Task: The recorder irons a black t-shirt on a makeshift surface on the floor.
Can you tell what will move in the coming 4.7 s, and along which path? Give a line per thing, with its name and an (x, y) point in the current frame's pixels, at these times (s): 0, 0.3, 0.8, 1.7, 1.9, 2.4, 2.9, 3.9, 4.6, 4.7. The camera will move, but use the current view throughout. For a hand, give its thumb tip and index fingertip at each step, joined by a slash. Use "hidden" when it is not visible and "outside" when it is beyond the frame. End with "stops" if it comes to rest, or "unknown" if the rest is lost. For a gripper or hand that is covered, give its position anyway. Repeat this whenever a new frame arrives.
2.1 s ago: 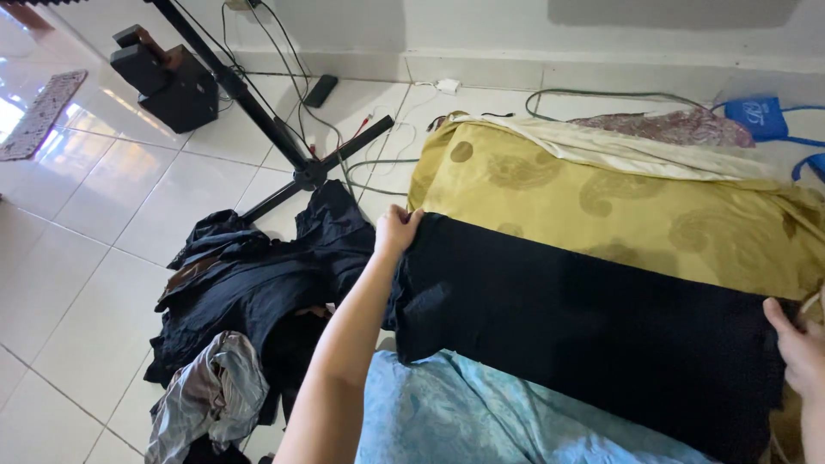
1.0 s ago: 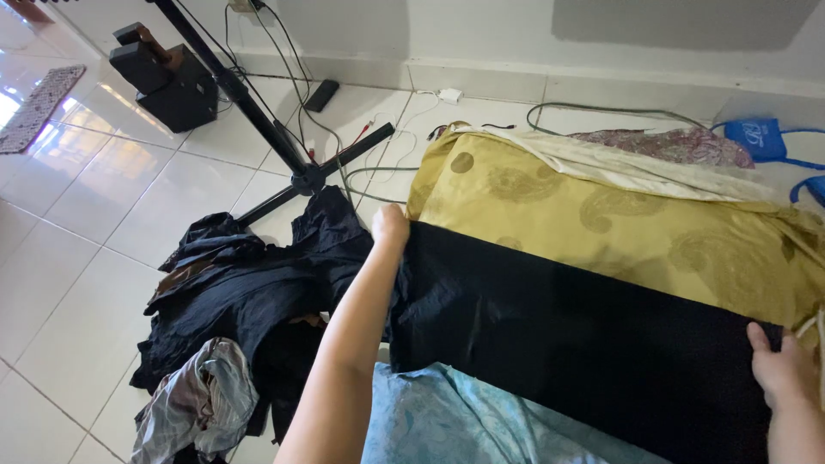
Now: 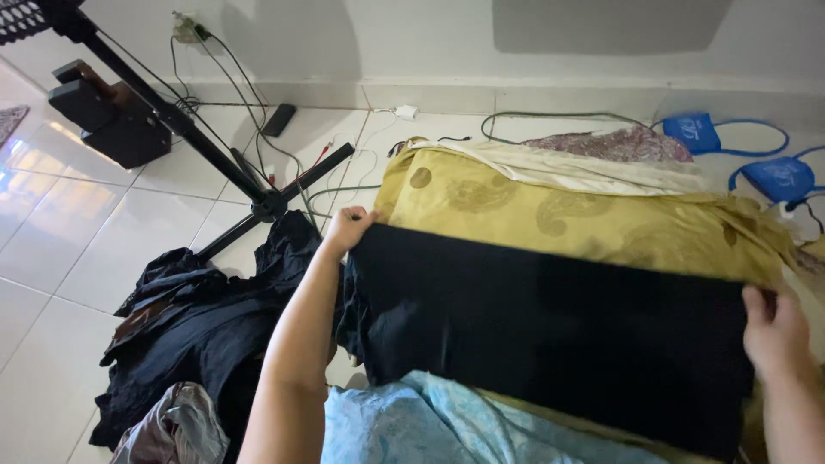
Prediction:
black t-shirt: (548, 333) (544, 327) (547, 325) (532, 346) (527, 350) (529, 334) (536, 325) (523, 346) (516, 343) (516, 341)
left hand: (380, 212)/(368, 226) (434, 245)/(423, 228) (448, 263)/(439, 244) (381, 380)/(374, 354) (371, 381)/(373, 360) (384, 371)/(382, 357) (410, 349)/(390, 341) (368, 353)/(373, 330) (368, 397)/(362, 387) (370, 397)/(363, 387)
right hand: (746, 289)/(764, 298) (670, 276)/(674, 266) (718, 367)/(740, 364) (444, 355)/(451, 340) (458, 348)/(465, 337) (464, 349)/(466, 342) (453, 349)/(461, 342) (457, 342)/(455, 331) (477, 365)/(469, 357) (476, 369)/(465, 359)

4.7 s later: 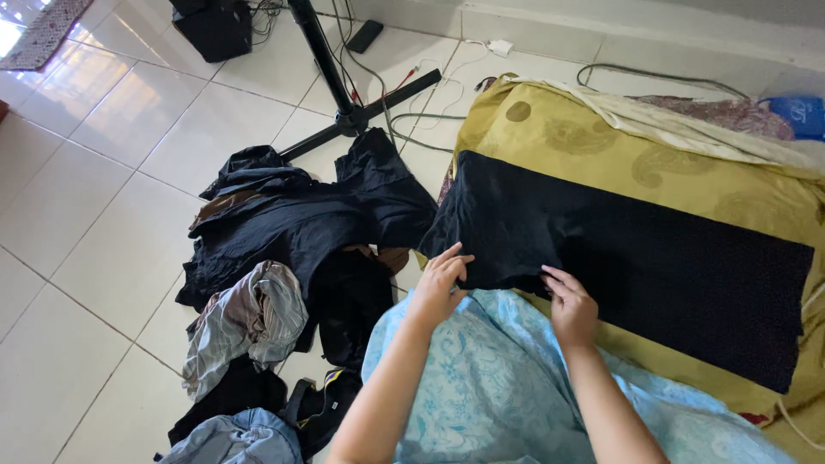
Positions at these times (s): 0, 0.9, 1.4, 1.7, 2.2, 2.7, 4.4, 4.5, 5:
left hand: (458, 288)/(456, 277) (456, 275)/(457, 263) (484, 174)/(481, 181) (486, 176)/(478, 176) (474, 178)/(467, 177) (468, 174)/(461, 175) (421, 372)/(438, 369) (424, 372)/(440, 370) (425, 385)/(442, 388)
right hand: (557, 285)/(548, 275) (555, 280)/(553, 274) (564, 204)/(573, 194) (557, 219)/(557, 216) (547, 224)/(561, 199) (563, 218)/(574, 210) outside outside outside

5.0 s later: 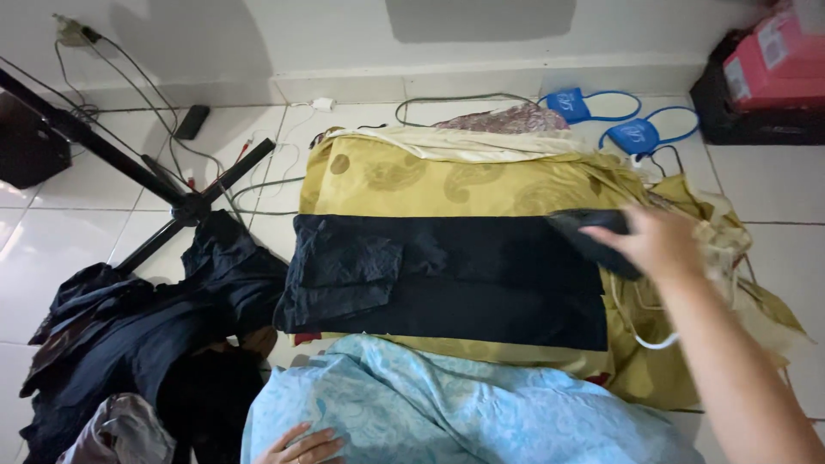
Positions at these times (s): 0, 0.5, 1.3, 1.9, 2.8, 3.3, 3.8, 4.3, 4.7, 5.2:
black clothes iron with white cord: (603, 240) (556, 242) (566, 261) (552, 215) (469, 237) (446, 246) (482, 249) (577, 222) (354, 240) (367, 262)
left hand: (320, 463)/(339, 458) (319, 457)/(338, 452) (320, 462)/(338, 458) outside/(341, 461) outside outside outside outside/(341, 463) outside/(345, 461) (326, 460)/(343, 448)
right hand: (592, 233)/(625, 220) (529, 242)/(552, 220) (550, 257)/(572, 231) (526, 209)/(564, 190) (440, 235)/(461, 213) (416, 251)/(435, 227) (461, 243)/(488, 224) (531, 191)/(549, 172) (326, 243)/(349, 217) (343, 261)/(365, 239)

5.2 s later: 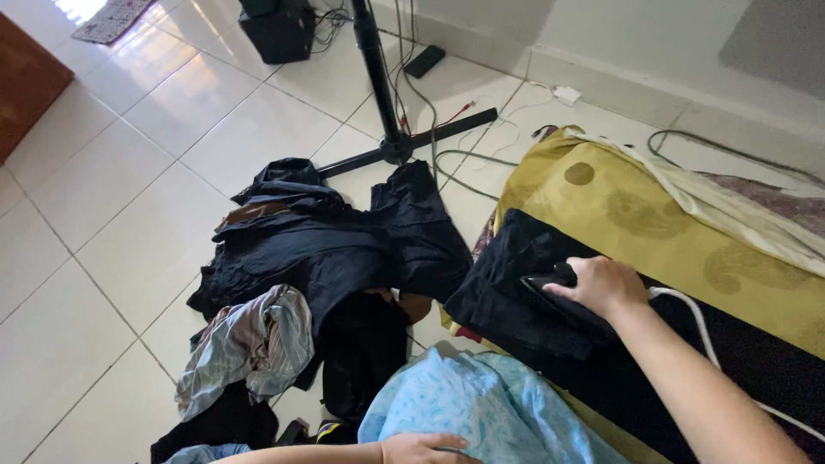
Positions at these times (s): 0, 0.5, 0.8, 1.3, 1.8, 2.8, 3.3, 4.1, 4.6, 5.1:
black t-shirt: (638, 351) (638, 351) (638, 351) (638, 351) (638, 351) (638, 351) (638, 351) (611, 331) (594, 319) (608, 328)
black clothes iron with white cord: (570, 294) (566, 272) (543, 283) (541, 260) (632, 289) (689, 334) outside outside outside outside
left hand: outside outside outside outside outside outside outside outside (772, 387)/(757, 375) (713, 379)/(702, 338)
right hand: (550, 282)/(582, 269) (542, 270)/(564, 250) (524, 276)/(551, 259) (513, 266)/(541, 249) (612, 275)/(642, 264) (663, 333)/(694, 313) unknown

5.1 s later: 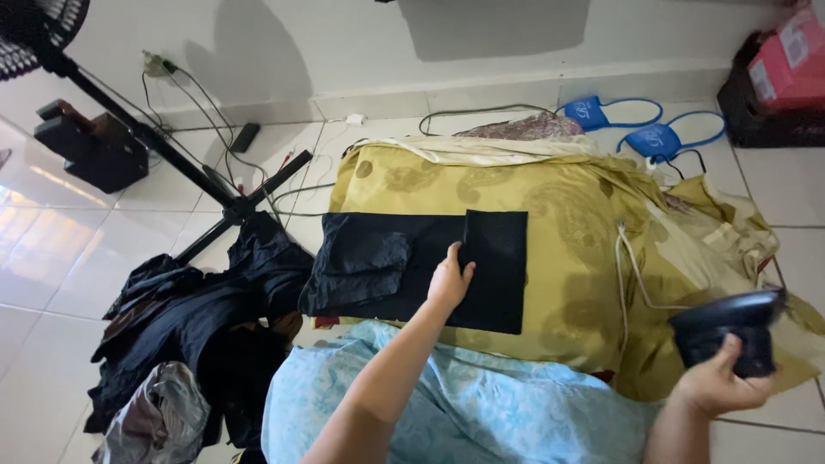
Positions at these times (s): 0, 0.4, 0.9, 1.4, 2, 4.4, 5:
black clothes iron with white cord: (727, 333) (542, 256) (498, 240) (494, 232) (495, 279) hidden (474, 253)
left hand: (471, 264)/(456, 241) (474, 289)/(438, 257) (460, 298)/(438, 266) (456, 300)/(441, 269) (417, 308)/(403, 284) (369, 260)/(368, 257) (369, 251)/(362, 241)
right hand: (726, 343)/(749, 344) (526, 247)/(555, 233) (474, 245)/(494, 222) (476, 237)/(493, 218) (475, 273)/(500, 253) unknown

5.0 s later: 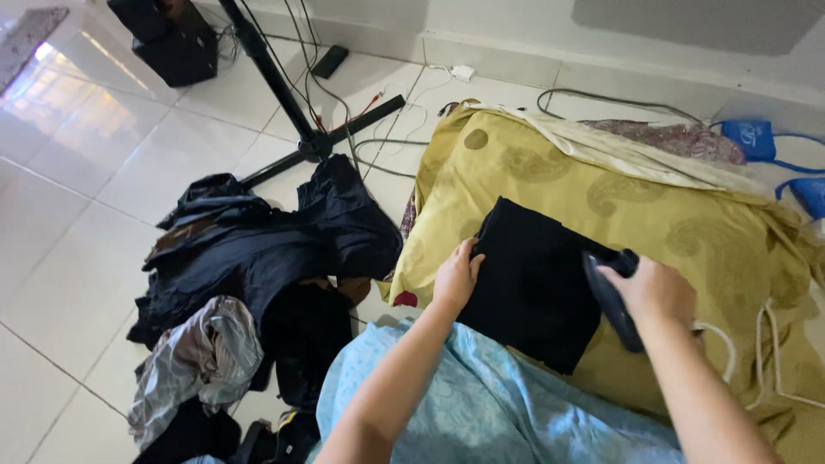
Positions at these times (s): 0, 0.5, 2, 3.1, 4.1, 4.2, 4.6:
black clothes iron with white cord: (616, 296) (540, 234) (518, 280) (582, 326) (655, 298) (671, 314) (668, 317)
left hand: (482, 254)/(474, 239) (462, 295)/(447, 293) (457, 303)/(447, 301) (468, 290)/(458, 294) (470, 284)/(461, 283) (483, 287)/(477, 279) (602, 319)/(588, 302)
right hand: (594, 267)/(629, 259) (521, 241)/(546, 222) (496, 278)/(520, 255) (553, 340)/(577, 324) (636, 268)/(674, 273) (652, 278)/(688, 284) (660, 287)/(697, 297)

